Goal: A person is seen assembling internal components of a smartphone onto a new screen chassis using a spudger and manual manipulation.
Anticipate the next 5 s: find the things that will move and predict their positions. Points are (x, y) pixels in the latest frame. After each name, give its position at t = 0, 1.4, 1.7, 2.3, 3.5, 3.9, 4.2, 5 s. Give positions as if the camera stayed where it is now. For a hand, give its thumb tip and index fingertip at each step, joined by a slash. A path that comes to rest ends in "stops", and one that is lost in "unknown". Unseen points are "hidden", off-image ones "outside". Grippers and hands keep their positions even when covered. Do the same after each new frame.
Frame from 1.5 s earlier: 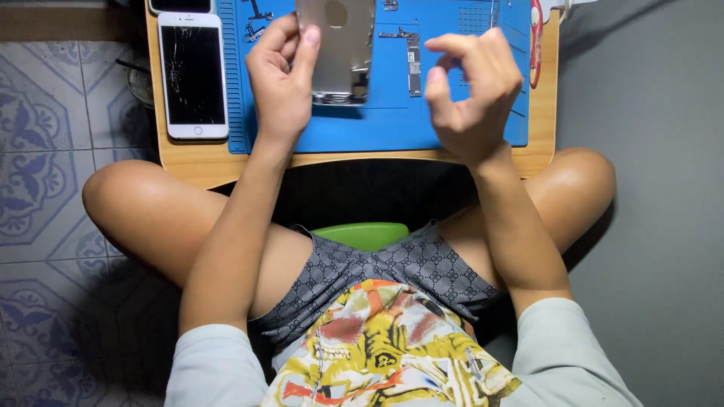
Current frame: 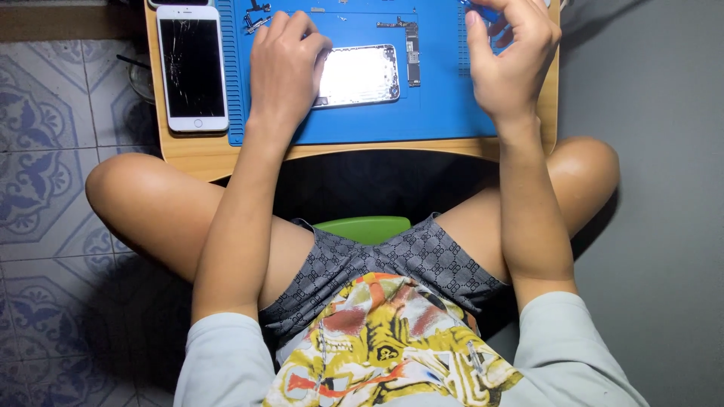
curved metal tweezers: (480, 6) (480, 6) (480, 6) (480, 6) outside outside outside (413, 25)
small blue screwdriver: (465, 3) outside outside outside stops
left hand: (322, 44)/(325, 46) (351, 108)/(342, 83) (348, 106)/(352, 83) (343, 107)/(343, 104) (347, 98)/(339, 94) (347, 96)/(347, 96) (348, 95)/(348, 94) (351, 47)/(357, 40)
right hand: (476, 14)/(472, 7) outside outside outside (482, 1)/(484, 4) outside outside (419, 41)/(421, 43)

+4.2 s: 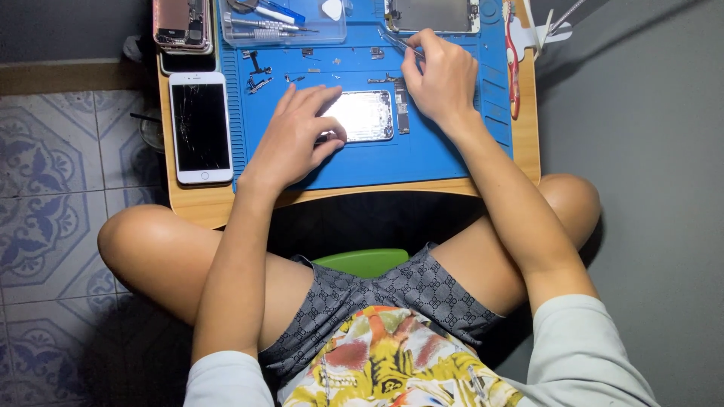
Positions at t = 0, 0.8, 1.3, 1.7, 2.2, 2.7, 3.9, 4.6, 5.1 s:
curved metal tweezers: (405, 46) (395, 96) (392, 123) (396, 118) (399, 115) (393, 114) (370, 171) (372, 167) (406, 123)
tiny metal bracket: hidden (359, 80) (360, 109) (359, 107) (347, 145) (335, 181) (335, 181) (350, 170) (378, 123)
left hand: (341, 144)/(341, 143) (342, 104)/(347, 97) (351, 105)/(357, 100) (352, 108)/(361, 101) (356, 113)/(364, 104) (313, 85)/(315, 73) (331, 108)/(337, 106) (333, 116)/(333, 106) (334, 142)/(330, 129)
right hand: (410, 50)/(411, 49) (403, 99)/(405, 100) (390, 122)/(391, 122) (399, 116)/(396, 116) (404, 116)/(402, 115) (401, 116)/(401, 110) (363, 171)/(366, 170) (364, 164)/(372, 165) (409, 119)/(410, 123)

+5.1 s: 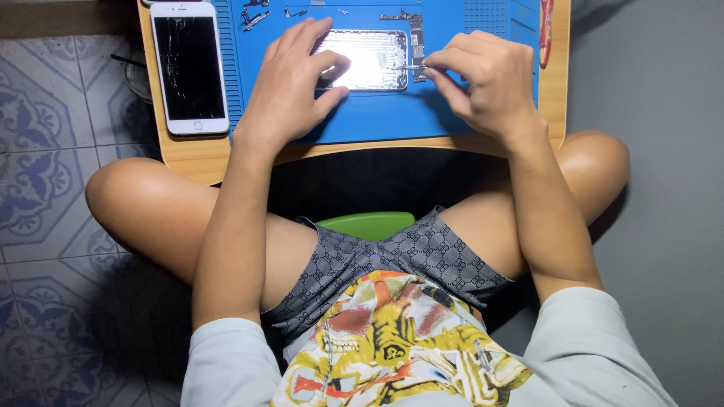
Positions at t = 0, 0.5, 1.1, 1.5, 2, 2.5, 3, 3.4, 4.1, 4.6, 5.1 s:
curved metal tweezers: (428, 67) (425, 72) (412, 75) (392, 87) (386, 87) (389, 86) (394, 88) (391, 88) stops
left hand: (343, 92)/(339, 75) (343, 88)/(349, 58) (341, 91)/(339, 70) (330, 87)/(333, 75) (331, 83)/(328, 80) (330, 81)/(330, 78) (339, 68)/(332, 90) (338, 66)/(335, 84) (339, 68)/(333, 88) (336, 64)/(334, 88) (340, 68)/(339, 85)
right hand: (430, 63)/(431, 68) (426, 69)/(424, 68) (413, 73)/(411, 71) (393, 80)/(390, 82) (385, 80)/(383, 85) (390, 81)/(390, 81) (394, 89)/(391, 80) (388, 89)/(383, 86) stops

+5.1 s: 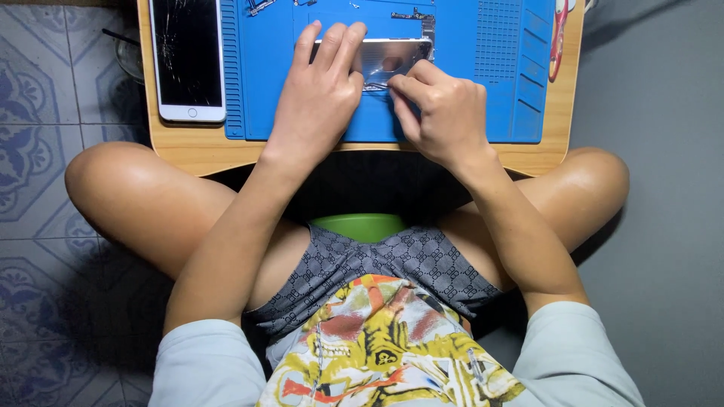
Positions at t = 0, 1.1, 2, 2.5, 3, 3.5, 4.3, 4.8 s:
silver phone chassis: (368, 63) (365, 63) (360, 51) (365, 47) stops
curved metal tweezers: (393, 88) (445, 46) (439, 37) (451, 38) (388, 75) (384, 74) (385, 75) (478, 28)
left hand: (347, 66)/(344, 83) (347, 63)/(345, 82) (351, 44)/(341, 62) (344, 45)/(335, 69) (343, 47)/(336, 70) (346, 47)/(337, 70) (346, 47)/(342, 66) (348, 45)/(344, 60)
right hand: (394, 86)/(391, 87) (422, 47)/(428, 28) (420, 31)/(420, 30) (440, 40)/(432, 10) (388, 73)/(387, 75) (385, 73)/(387, 78) (385, 73)/(388, 77) (490, 40)/(466, 18)

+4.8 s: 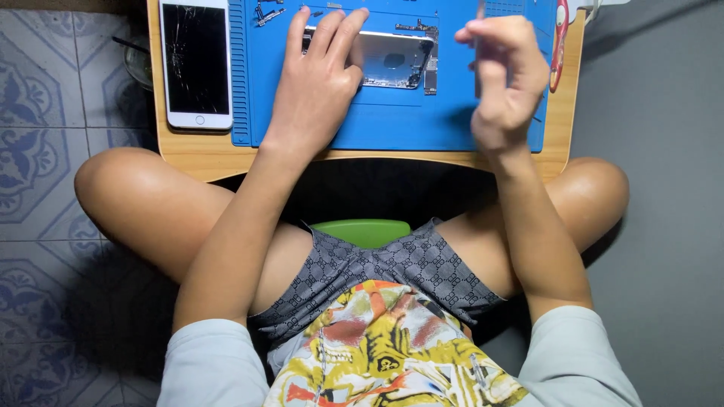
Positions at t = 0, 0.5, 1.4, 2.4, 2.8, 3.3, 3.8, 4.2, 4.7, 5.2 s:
curved metal tweezers: (480, 43) outside outside (452, 96) (433, 102) (440, 110) (424, 117) (442, 99) (442, 104) (445, 103)
left hand: (352, 56)/(348, 71) (353, 60)/(345, 80) (347, 62)/(345, 85) (346, 65)/(346, 77) (350, 63)/(344, 77) (350, 63)/(345, 75) (350, 62)/(345, 71) (351, 63)/(346, 76) (352, 71)/(345, 81) (354, 78)/(348, 79)
right hand: (491, 55)/(468, 34) outside outside (430, 92)/(426, 95) (415, 99)/(416, 98) (422, 99)/(420, 91) (406, 104)/(402, 98) (422, 95)/(421, 93) (421, 105)/(426, 102) (424, 110)/(427, 105)

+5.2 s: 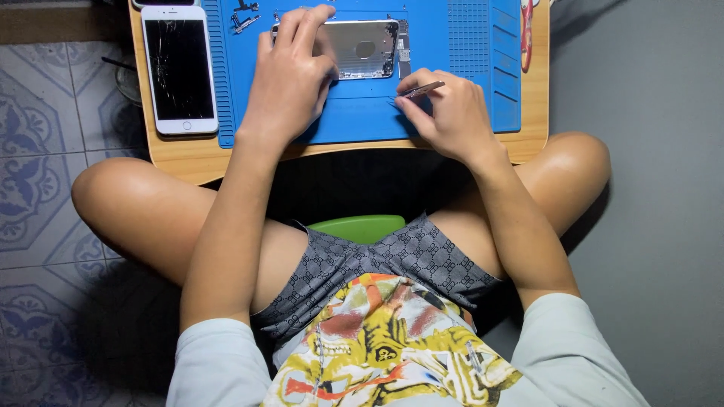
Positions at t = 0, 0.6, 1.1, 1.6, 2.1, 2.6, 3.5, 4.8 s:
curved metal tweezers: (419, 90) (417, 92) (423, 84) (414, 86) (411, 85) (412, 85) (378, 87) (375, 86)
left hand: (330, 75)/(324, 76) (328, 73)/(322, 77) (328, 71)/(321, 75) (327, 68)/(321, 76) (328, 68)/(321, 79) (328, 68)/(321, 79) (324, 65)/(314, 81) (319, 64)/(316, 81)
right hand: (399, 99)/(401, 94) (399, 97)/(406, 94) (396, 89)/(397, 87) (390, 89)/(390, 86) (387, 89)/(386, 86) (388, 88)/(388, 88) (357, 84)/(359, 82) (355, 83)/(357, 80)

